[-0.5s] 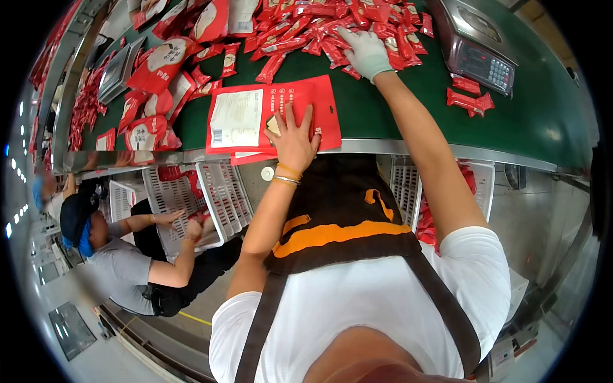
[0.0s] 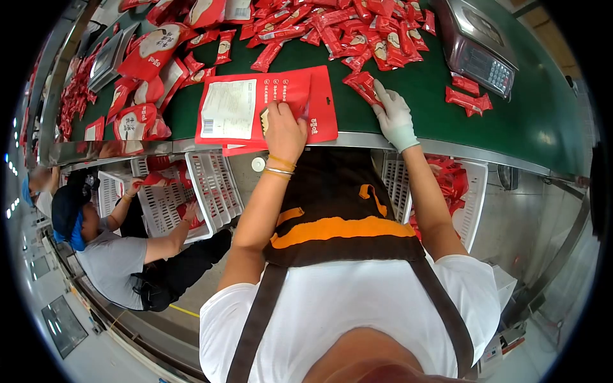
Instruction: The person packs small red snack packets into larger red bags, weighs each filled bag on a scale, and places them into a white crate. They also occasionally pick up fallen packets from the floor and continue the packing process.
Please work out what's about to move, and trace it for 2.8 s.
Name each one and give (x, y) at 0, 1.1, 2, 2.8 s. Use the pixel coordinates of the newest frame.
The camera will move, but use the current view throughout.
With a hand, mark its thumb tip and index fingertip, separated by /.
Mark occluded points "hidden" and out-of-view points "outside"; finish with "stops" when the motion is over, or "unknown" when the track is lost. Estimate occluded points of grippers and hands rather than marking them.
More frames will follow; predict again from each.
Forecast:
large red bag with white label: (254, 108) (298, 113) (291, 107) (290, 106)
left hand: (298, 115)/(288, 102) (290, 78)/(290, 68) (282, 90)/(271, 71) (283, 91)/(273, 72)
right hand: (375, 103)/(375, 78) (306, 120)/(294, 108) (329, 96)/(331, 92) (375, 59)/(380, 36)

